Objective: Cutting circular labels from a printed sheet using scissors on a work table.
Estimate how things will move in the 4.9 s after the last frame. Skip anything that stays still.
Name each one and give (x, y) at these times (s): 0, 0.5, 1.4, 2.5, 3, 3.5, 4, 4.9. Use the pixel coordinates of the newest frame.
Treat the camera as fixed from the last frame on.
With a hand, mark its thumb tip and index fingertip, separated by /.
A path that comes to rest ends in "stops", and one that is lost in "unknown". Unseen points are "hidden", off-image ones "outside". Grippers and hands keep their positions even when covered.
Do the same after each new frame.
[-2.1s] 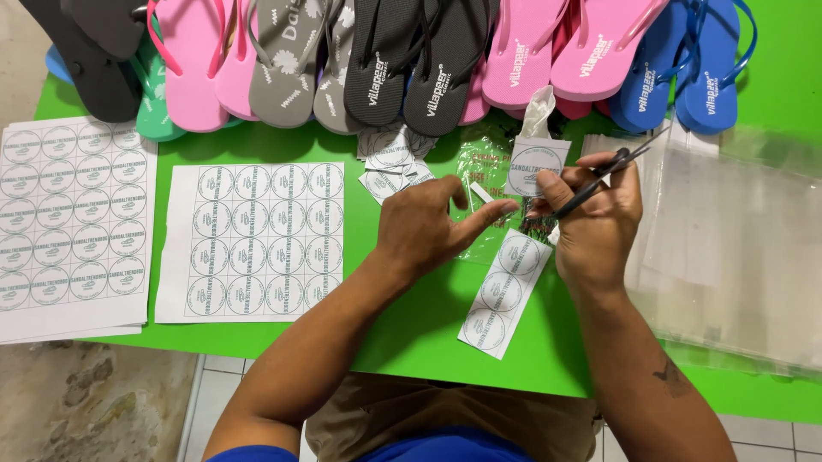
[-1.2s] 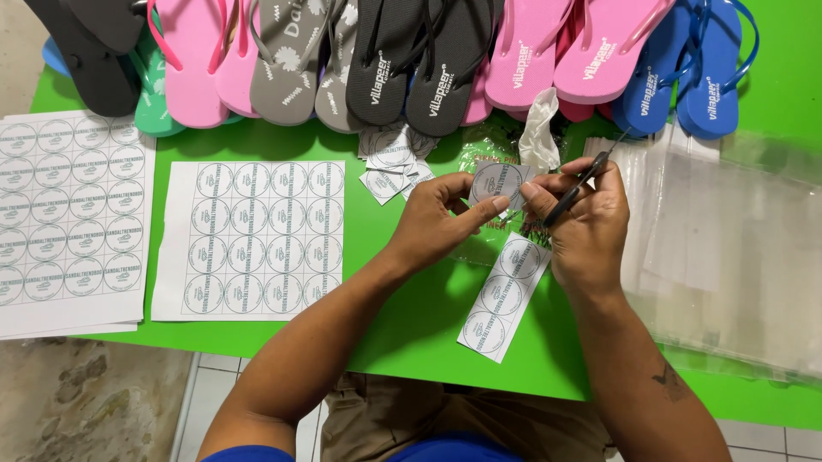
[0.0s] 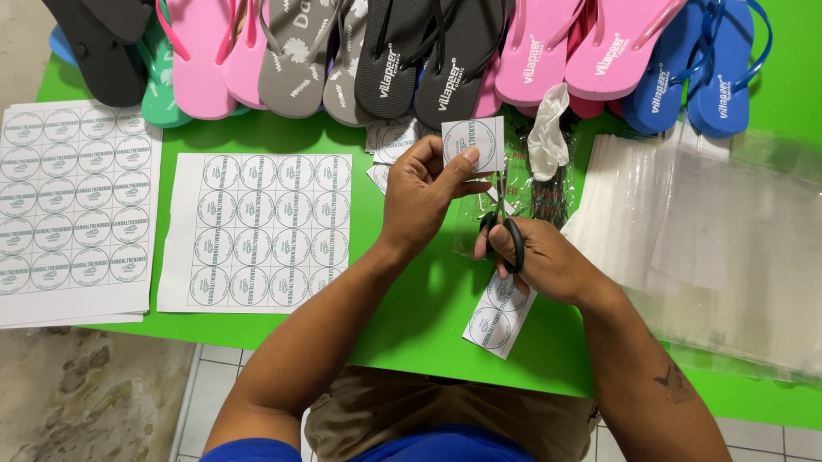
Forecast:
right hand: (492, 222)/(484, 258) (491, 219)/(484, 257) (492, 217)/(485, 258) (487, 221)/(485, 262) (483, 222)/(483, 262) (482, 223)/(483, 263) (481, 222)/(486, 262) (474, 227)/(484, 261)

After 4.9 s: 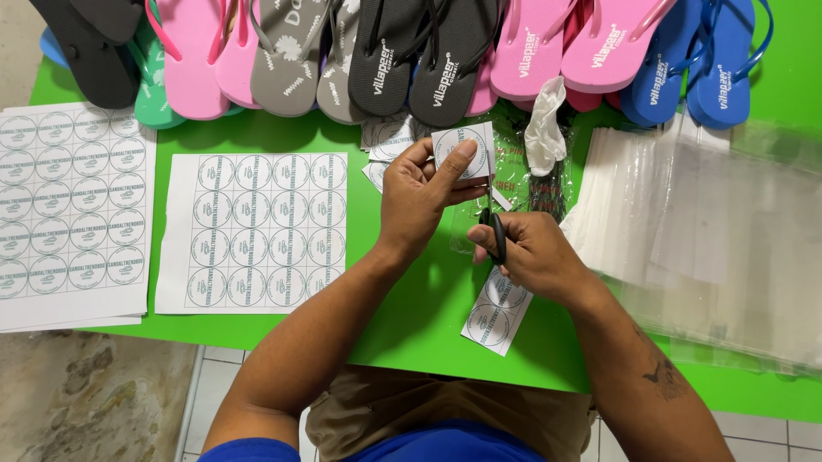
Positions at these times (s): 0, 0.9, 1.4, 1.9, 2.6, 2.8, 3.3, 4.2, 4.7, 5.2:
single square paper label with round logo: (462, 151) (465, 161) (465, 161) (465, 161) (463, 161) (460, 163) (465, 169) stops

